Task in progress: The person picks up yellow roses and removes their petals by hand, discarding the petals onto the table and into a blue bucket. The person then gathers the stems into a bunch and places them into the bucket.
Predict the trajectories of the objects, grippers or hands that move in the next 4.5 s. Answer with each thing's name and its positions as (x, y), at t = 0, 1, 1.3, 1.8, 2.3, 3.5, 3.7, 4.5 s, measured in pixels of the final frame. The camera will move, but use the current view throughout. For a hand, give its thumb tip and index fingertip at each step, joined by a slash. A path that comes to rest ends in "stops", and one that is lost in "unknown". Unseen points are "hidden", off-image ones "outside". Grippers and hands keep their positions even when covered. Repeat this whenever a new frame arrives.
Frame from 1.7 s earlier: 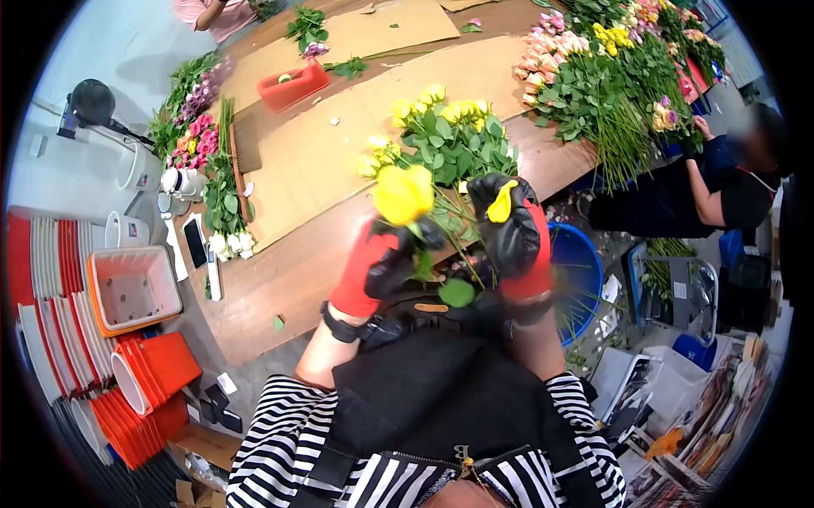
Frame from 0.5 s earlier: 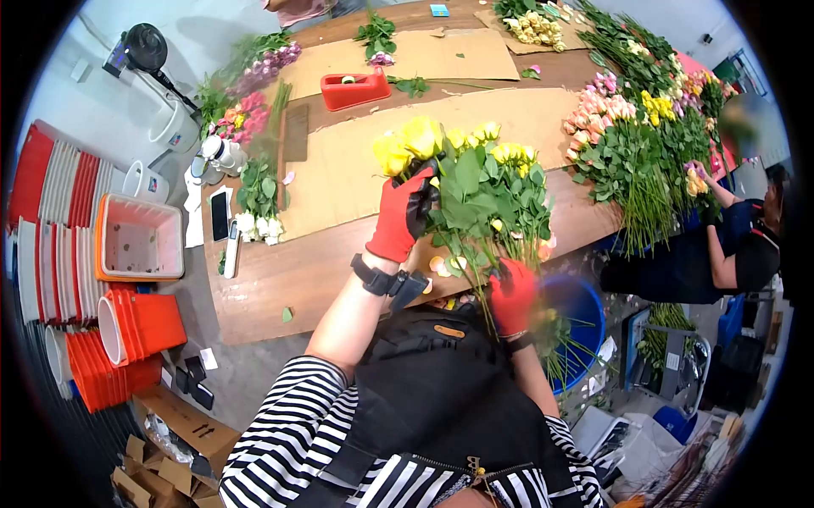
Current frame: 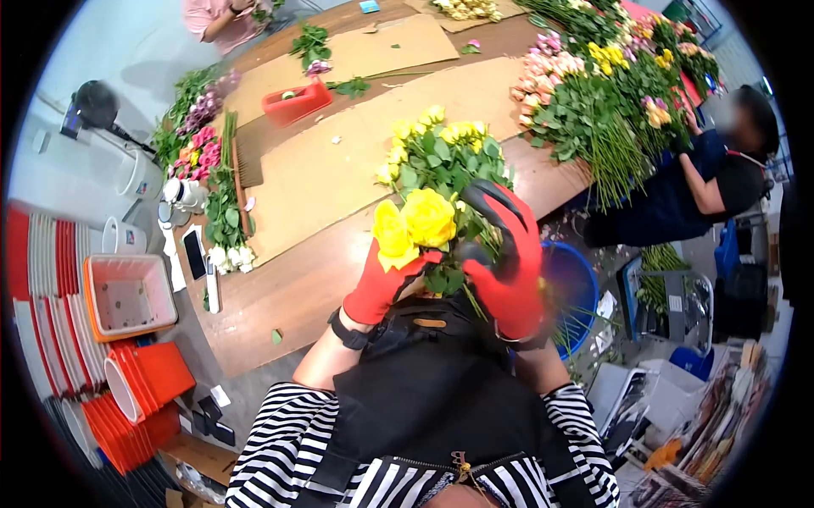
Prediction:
bunch of yellow roses: (420, 234) (421, 236) (416, 232) (414, 229) (413, 228) (414, 234) (416, 236) (402, 230)
yellow rose: (430, 218) (435, 215) (429, 208) (431, 208) (429, 208) (432, 215) (433, 217) (408, 204)
left hand: (429, 262)/(426, 221) (446, 251)/(427, 232) (432, 253)/(416, 236) (429, 245)/(403, 225) (430, 243)/(402, 229) (427, 253)/(411, 231) (423, 254)/(408, 230) (406, 246)/(398, 223)
right hand: (465, 252)/(480, 204) (455, 242)/(475, 217) (490, 230)/(490, 207) (447, 236)/(472, 195) (448, 236)/(465, 200) (452, 237)/(466, 220) (472, 229)/(472, 216) (466, 250)/(467, 218)

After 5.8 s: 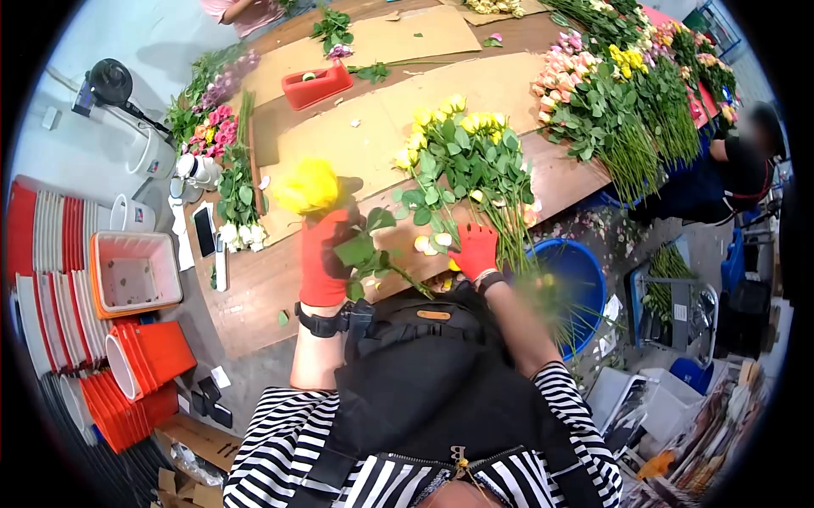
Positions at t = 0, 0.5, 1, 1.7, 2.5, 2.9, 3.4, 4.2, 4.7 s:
bunch of yellow roses: (343, 229) (351, 220) (367, 194) (410, 228) (424, 255) (426, 258) (422, 231) (419, 232) (414, 232)
yellow rose: hidden (447, 166) (411, 191) (424, 194) (447, 230) (447, 241) (438, 201) (444, 204) (436, 206)
left hand: (344, 212)/(349, 190) (357, 201)/(362, 187) (359, 177)/(364, 165) (414, 236)/(417, 227) (426, 261)/(419, 215) (416, 254)/(431, 221) (425, 243)/(421, 215) (429, 233)/(417, 203) (425, 239)/(409, 203)
right hand: (452, 249)/(463, 228) (474, 225)/(479, 215) (470, 271)/(473, 257) (490, 237)/(501, 204) (522, 235)/(504, 191) (484, 233)/(469, 218) (502, 220)/(513, 182) (467, 221)/(479, 198) (459, 234)/(473, 200)

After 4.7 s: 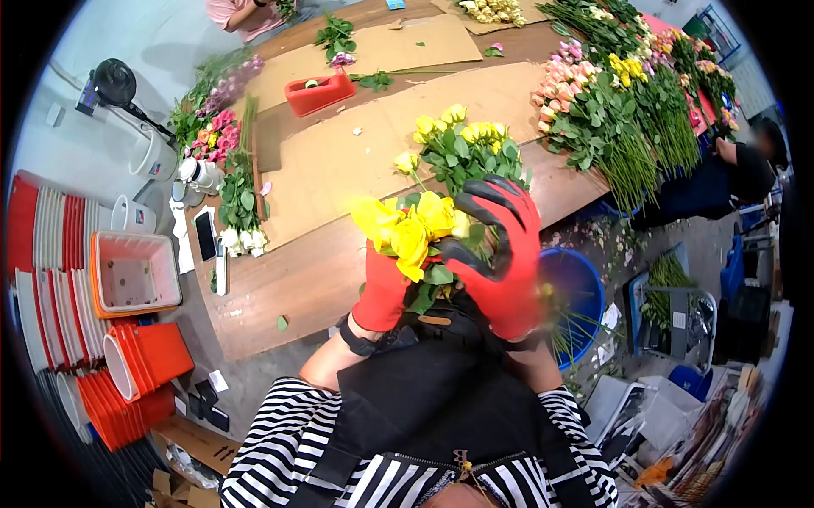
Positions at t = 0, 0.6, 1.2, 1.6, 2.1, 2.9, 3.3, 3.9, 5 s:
yellow rose: (435, 216) (423, 213) (430, 213) (440, 214) (429, 210) (441, 215) (444, 214) (422, 206) (413, 205)
left hand: (424, 248)/(409, 212) (421, 252)/(423, 233) (424, 240)/(418, 211) (427, 252)/(421, 222) (424, 251)/(418, 222) (425, 250)/(414, 224) (439, 256)/(427, 228) (416, 250)/(402, 219) (423, 248)/(422, 229)
right hand: (457, 243)/(471, 211) (492, 219)/(489, 189) (445, 249)/(461, 215) (464, 237)/(473, 216) (469, 242)/(481, 212) (456, 246)/(468, 216) (461, 243)/(472, 221) (479, 238)/(491, 217) (486, 222)/(485, 205)

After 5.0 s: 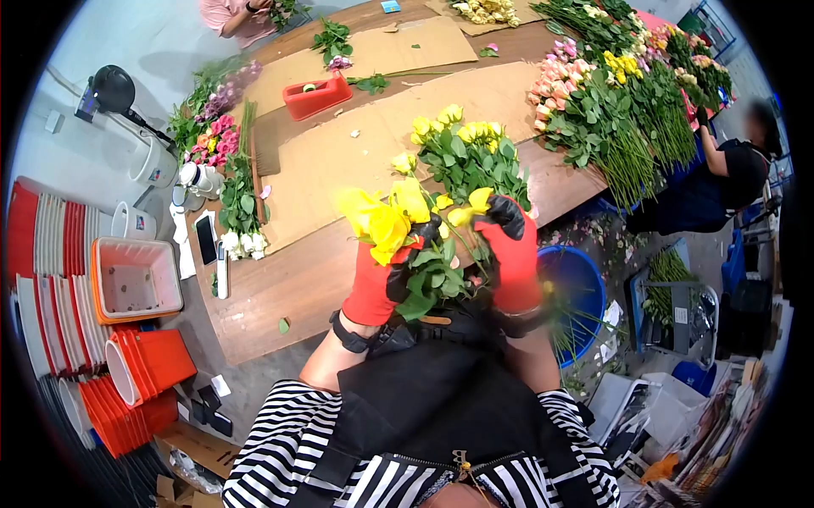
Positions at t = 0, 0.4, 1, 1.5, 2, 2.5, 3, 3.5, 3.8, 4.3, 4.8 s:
bunch of yellow roses: (404, 239) (403, 236) (371, 251) (351, 239) (380, 205) (398, 199) (422, 225) (428, 226) (421, 227) (422, 239) (420, 239)
yellow rose: hidden hidden hidden (444, 175) (446, 162) (420, 169) (454, 188) (464, 191) (444, 187) (452, 215) (449, 215)
left hand: (420, 243)/(419, 225) (425, 243)/(418, 218) (362, 241)/(372, 222) (344, 217)/(351, 199) (392, 194)/(387, 169) (411, 213)/(412, 199) (425, 240)/(427, 218) (436, 240)/(431, 215) (424, 242)/(424, 224) (406, 236)/(421, 203) (415, 245)/(424, 214)
right hand: (482, 216)/(481, 200) (443, 243)/(455, 214) (467, 214)/(466, 210) (458, 249)/(462, 236) (478, 254)/(482, 238) (475, 255)/(483, 220) (480, 208)/(487, 184) (474, 218)/(498, 192) (484, 238)/(488, 208) (470, 224)/(470, 180) (536, 194)/(515, 180)

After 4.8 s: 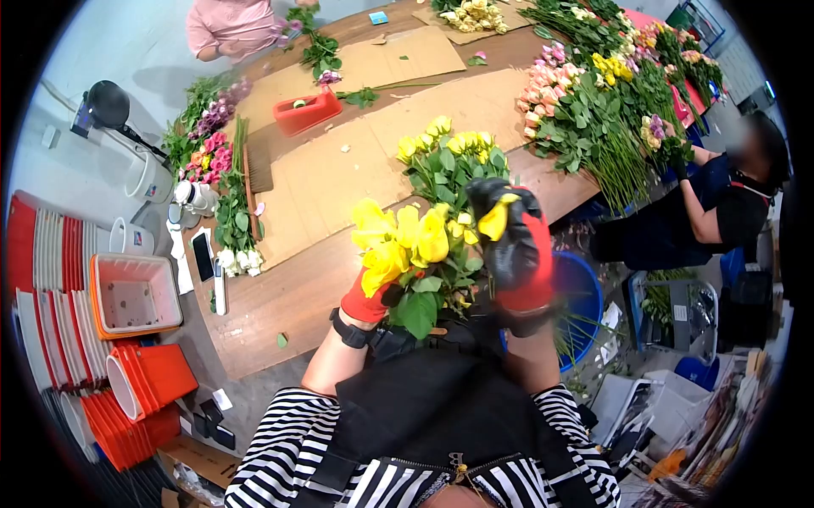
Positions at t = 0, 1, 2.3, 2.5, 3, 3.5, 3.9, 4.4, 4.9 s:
bunch of yellow roses: (407, 257) (411, 244) (351, 245) (356, 246) (368, 241) (365, 202) (374, 218) (368, 217) (373, 225)
yellow rose: (432, 234) (440, 214) hidden hidden hidden hidden hidden hidden hidden
yellow rose: hidden hidden hidden (450, 183) (464, 169) (397, 192) (383, 194) (366, 196) (372, 189)
left hand: (402, 263)/(411, 231) (421, 256)/(423, 241) (348, 239)/(348, 216) (348, 223)/(350, 200) (360, 214)/(367, 193) (358, 200)/(351, 175) (368, 216)/(363, 184) (349, 219)/(349, 200) (382, 242)/(377, 220)
right hand: (518, 210)/(497, 196) (464, 246)/(476, 226) (449, 261)/(457, 246) (455, 248)/(464, 237) (492, 238)/(490, 231) (482, 287)/(475, 277) (482, 295)/(470, 287) (494, 296)/(495, 273) (480, 276)/(503, 235)

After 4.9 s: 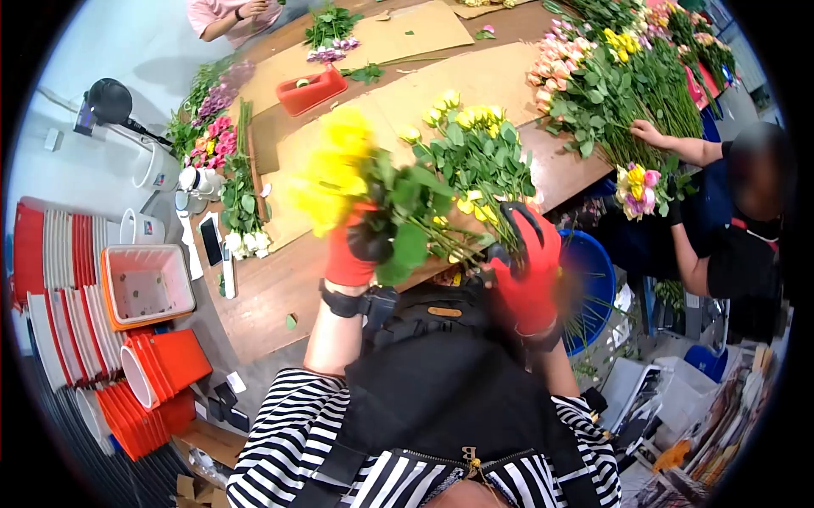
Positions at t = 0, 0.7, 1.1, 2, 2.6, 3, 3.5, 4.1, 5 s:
bunch of yellow roses: (375, 203) (420, 210) (418, 219) (425, 214) (433, 236) (427, 219) (394, 190) (512, 173) (675, 63)
yellow rose: (375, 165) (459, 166) (451, 170) (453, 173) (474, 191) (465, 181) hidden hidden hidden
left hand: (386, 221)/(379, 198) (420, 240)/(427, 212) (422, 245)/(419, 209) (440, 261)/(441, 225) (428, 259)/(426, 226) (442, 256)/(438, 224) (352, 176)/(383, 152) (473, 173)/(477, 142) (448, 205)/(465, 196)
right hand: (489, 256)/(514, 213) (474, 193)/(471, 148) (470, 208)/(497, 179) (493, 199)/(507, 176) (496, 220)/(524, 201) (478, 260)/(501, 247) (485, 315)/(513, 231) (546, 285)/(553, 259) (626, 110)/(638, 94)

